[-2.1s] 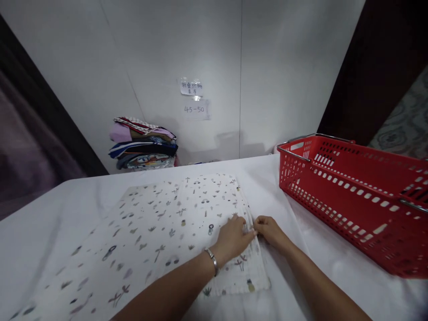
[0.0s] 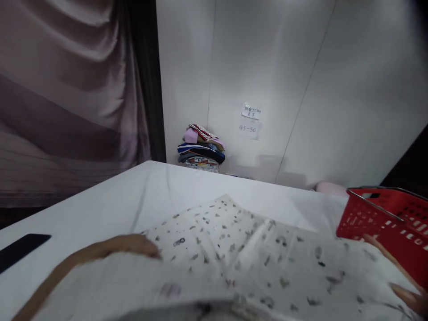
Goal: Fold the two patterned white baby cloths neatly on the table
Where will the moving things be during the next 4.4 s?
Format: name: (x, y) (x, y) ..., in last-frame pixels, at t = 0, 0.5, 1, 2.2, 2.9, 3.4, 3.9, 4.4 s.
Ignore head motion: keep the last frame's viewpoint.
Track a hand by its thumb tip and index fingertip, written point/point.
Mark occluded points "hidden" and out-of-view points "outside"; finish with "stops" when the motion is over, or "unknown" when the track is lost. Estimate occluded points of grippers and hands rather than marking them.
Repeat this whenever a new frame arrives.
white patterned baby cloth: hidden (235, 151) (250, 196) (235, 244) (238, 243) (237, 243) (235, 241) (237, 236)

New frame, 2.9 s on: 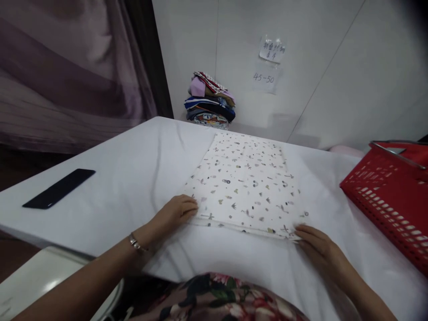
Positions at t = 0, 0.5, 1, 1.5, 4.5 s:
left hand: (198, 212)/(200, 212) (212, 212)/(212, 215) (210, 205)/(210, 208) (211, 192)/(209, 195) (180, 211)/(182, 212)
right hand: (303, 243)/(295, 233) (297, 235)/(291, 236) (304, 229)/(298, 226) (301, 219)/(299, 224) (318, 231)/(312, 225)

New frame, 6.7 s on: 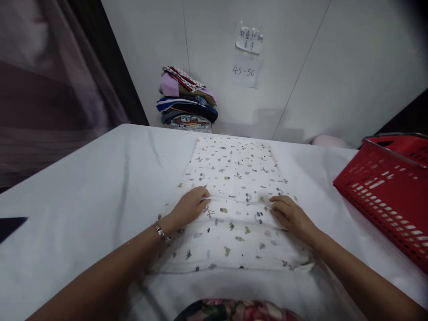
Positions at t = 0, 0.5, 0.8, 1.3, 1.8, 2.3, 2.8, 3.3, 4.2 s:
left hand: (209, 200)/(208, 201) (211, 203)/(208, 204) (209, 200)/(206, 203) (211, 200)/(206, 205) (206, 209)/(204, 213) (203, 210)/(207, 207) (201, 204)/(208, 199) (202, 197)/(208, 192) (205, 188)/(213, 185)
right hand: (275, 210)/(272, 213) (272, 208)/(275, 212) (273, 205)/(275, 210) (272, 209)/(272, 211) (276, 221)/(273, 212) (289, 218)/(282, 214) (308, 226)/(278, 217) (290, 224)/(284, 223) (314, 203)/(306, 203)

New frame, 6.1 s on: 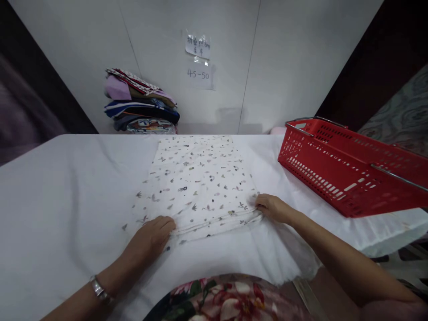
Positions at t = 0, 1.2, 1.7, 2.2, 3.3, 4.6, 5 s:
left hand: (167, 231)/(174, 233) (151, 209)/(154, 203) (195, 234)/(199, 230) (202, 231)/(207, 231) (201, 227)/(206, 228) (204, 236)/(207, 239) (205, 226)/(209, 228)
right hand: (259, 207)/(256, 210) (262, 196)/(268, 203) (263, 197)/(262, 191) (270, 207)/(264, 199) (273, 206)/(273, 214) (272, 218)/(269, 217) (236, 229)/(228, 224)

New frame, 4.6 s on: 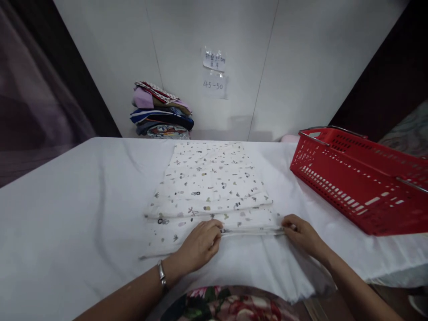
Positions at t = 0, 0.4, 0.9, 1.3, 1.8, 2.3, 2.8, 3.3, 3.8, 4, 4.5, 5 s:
left hand: (215, 238)/(219, 241) (217, 228)/(221, 230) (223, 238)/(224, 235) (221, 241)/(218, 247) (223, 243)/(219, 250) (221, 241)/(218, 246) (215, 244)/(213, 246) (183, 245)/(186, 246) (153, 254)/(161, 253) (150, 247)/(156, 245) (136, 261)/(140, 266) (136, 259)/(140, 263)
right hand: (285, 227)/(282, 226) (247, 234)/(240, 228) (247, 233)/(242, 236) (247, 237)/(242, 239) (244, 241)/(243, 244) (242, 241)/(234, 235) (236, 242)/(228, 243) (237, 243)/(229, 244) (232, 244)/(224, 242) (230, 245)/(221, 244) (235, 246)/(223, 247) (235, 244)/(223, 244)

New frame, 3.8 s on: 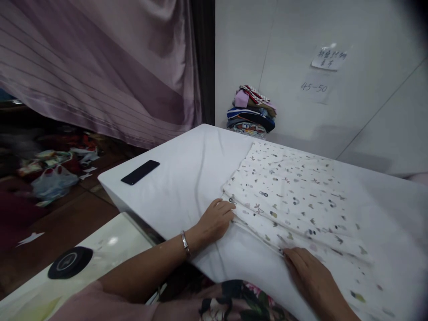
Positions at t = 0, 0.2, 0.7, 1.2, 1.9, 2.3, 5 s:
white patterned baby cloth: (292, 198) (291, 198) (290, 199) (290, 198) (289, 197) (289, 197) (277, 196)
left hand: (225, 218)/(230, 222) (225, 212)/(228, 213) (217, 216)/(217, 221) (216, 214)/(216, 219) (219, 209)/(220, 209) (216, 206)/(217, 209) unknown
right hand: (293, 262)/(283, 253) (290, 261)/(279, 252) (296, 266)/(281, 256) (297, 265)/(282, 254) (289, 262)/(282, 251) (290, 261)/(285, 253) (360, 244)/(355, 232)

